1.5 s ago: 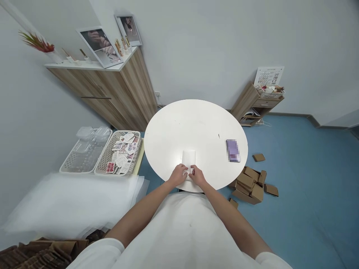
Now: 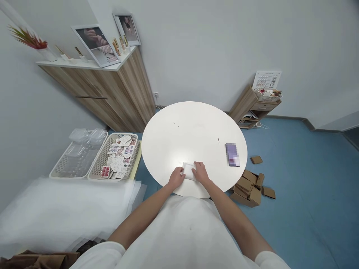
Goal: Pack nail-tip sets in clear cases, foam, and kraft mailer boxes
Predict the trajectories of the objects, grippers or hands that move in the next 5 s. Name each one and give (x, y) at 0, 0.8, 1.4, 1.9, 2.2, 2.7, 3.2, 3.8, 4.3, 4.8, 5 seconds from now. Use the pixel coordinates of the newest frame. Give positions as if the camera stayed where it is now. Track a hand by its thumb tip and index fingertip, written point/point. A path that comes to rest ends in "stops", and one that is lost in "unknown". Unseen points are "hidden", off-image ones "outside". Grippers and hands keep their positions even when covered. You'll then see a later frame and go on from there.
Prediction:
white foam-wrapped nail-tip case: (189, 171) (189, 172) (169, 161) (154, 148) stops
left hand: (183, 175)/(184, 171) (182, 174)/(181, 171) (165, 167)/(163, 162) (150, 155)/(147, 148) (150, 155)/(147, 147) (154, 166)/(151, 160) (147, 192)/(146, 185) outside outside outside outside
right hand: (194, 170)/(193, 163) (197, 180)/(197, 172) (171, 169)/(173, 160) (150, 154)/(156, 147) (150, 152)/(156, 146) (162, 163)/(163, 157) (146, 192)/(145, 190) outside outside outside outside

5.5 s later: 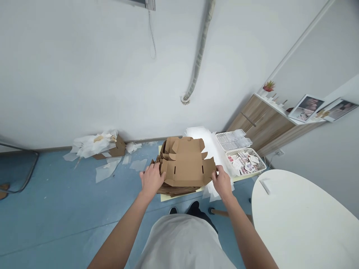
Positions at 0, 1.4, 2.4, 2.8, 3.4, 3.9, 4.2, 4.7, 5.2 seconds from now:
kraft cardboard mailer box: (188, 164) (313, 250) (309, 257) (302, 255) (305, 255) (308, 256) (303, 252) (291, 243) (290, 242)
left hand: (164, 173)/(160, 164) (294, 228)/(290, 223) (279, 246)/(289, 242) (276, 241)/(284, 244) (282, 245)/(288, 242) (279, 243)/(301, 242) (276, 241)/(299, 242) (262, 218)/(270, 204) (268, 217)/(269, 217)
right hand: (215, 172)/(214, 170) outside outside outside outside outside outside/(316, 264) (276, 260)/(303, 257) (275, 260)/(300, 255)

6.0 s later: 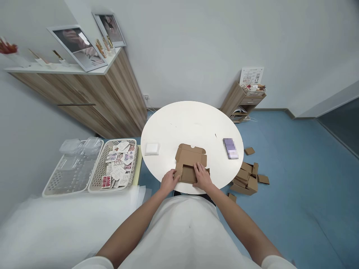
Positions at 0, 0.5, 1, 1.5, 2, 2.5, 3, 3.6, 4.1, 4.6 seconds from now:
kraft cardboard mailer box: (190, 164) (190, 166) (190, 166) (191, 165) (191, 162) (190, 162) (192, 164) (195, 165) (198, 157) (203, 150)
left hand: (179, 176)/(177, 171) (177, 177)/(176, 177) (180, 180)/(173, 162) (182, 186)/(182, 162) (184, 183)/(181, 161) (185, 183)/(181, 161) (186, 186)/(182, 163) (182, 180)/(179, 170) (188, 170)/(185, 167) (197, 166)/(191, 159)
right hand: (195, 186)/(194, 164) (197, 192)/(194, 166) (197, 190)/(194, 165) (198, 188)/(195, 164) (209, 174)/(216, 168) (202, 170)/(203, 168) (205, 175)/(205, 174) (208, 175)/(208, 174) (212, 167)/(209, 166) (212, 167)/(212, 159)

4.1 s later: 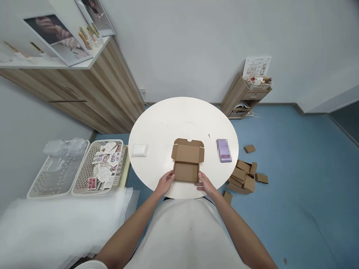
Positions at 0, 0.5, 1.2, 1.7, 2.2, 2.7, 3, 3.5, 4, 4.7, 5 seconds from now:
white foam-wrapped nail-tip case: (139, 150) (139, 150) (139, 150) (139, 150) (139, 150) (142, 150) (142, 151) (145, 155) (180, 147) (192, 161) (192, 163)
kraft cardboard mailer box: (187, 161) (193, 153) stops
left hand: (174, 176)/(174, 171) (185, 171)/(180, 162) (187, 177)/(178, 164) (173, 175)/(169, 166) (139, 162)/(134, 156) (136, 155)/(133, 150) (135, 154)/(136, 150) (137, 156)/(138, 153) (174, 150)/(172, 144) (187, 167)/(186, 156) (187, 169)/(187, 158)
right hand: (200, 174)/(198, 171) (201, 173)/(203, 163) (203, 177)/(207, 165) (197, 177)/(199, 169) (158, 169)/(158, 165) (145, 154)/(150, 148) (144, 155)/(145, 151) (143, 156)/(145, 152) (185, 150)/(183, 143) (199, 168)/(200, 158) (199, 169)/(198, 161)

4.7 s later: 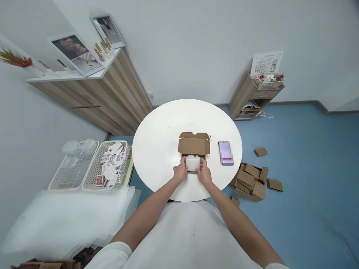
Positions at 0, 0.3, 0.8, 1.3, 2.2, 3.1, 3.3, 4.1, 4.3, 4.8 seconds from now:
kraft cardboard mailer box: (194, 152) (194, 152) (194, 152) (194, 152) (186, 158) (185, 156) (185, 156) (181, 165) stops
left hand: (186, 168)/(185, 158) (186, 170)/(187, 159) (190, 176)/(191, 170) (189, 175)/(187, 166) (171, 169)/(174, 166) (172, 143)/(177, 146) (168, 142)/(175, 145) (172, 169)/(173, 164) (172, 173)/(172, 166) (170, 178)/(170, 167)
right hand: (198, 170)/(200, 160) (199, 171)/(198, 163) (197, 173)/(194, 166) (207, 169)/(208, 164) (197, 174)/(197, 172) (206, 142)/(198, 148) (206, 143)/(197, 147) (190, 171)/(191, 166) (188, 177)/(191, 171) (190, 178)/(197, 168)

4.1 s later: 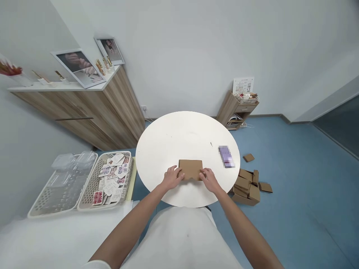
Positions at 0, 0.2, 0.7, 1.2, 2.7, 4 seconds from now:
kraft cardboard mailer box: (190, 170) (191, 171) (189, 172) (190, 172) (187, 176) (196, 182)
left hand: (183, 174)/(182, 170) (183, 178)/(181, 173) (181, 184)/(178, 173) (181, 176)/(179, 172) (176, 175)/(175, 170) (191, 187)/(183, 173)
right hand: (201, 174)/(200, 170) (199, 181)/(199, 175) (200, 182)/(205, 172) (201, 177)/(204, 168) (200, 175)/(199, 172) (205, 186)/(207, 181)

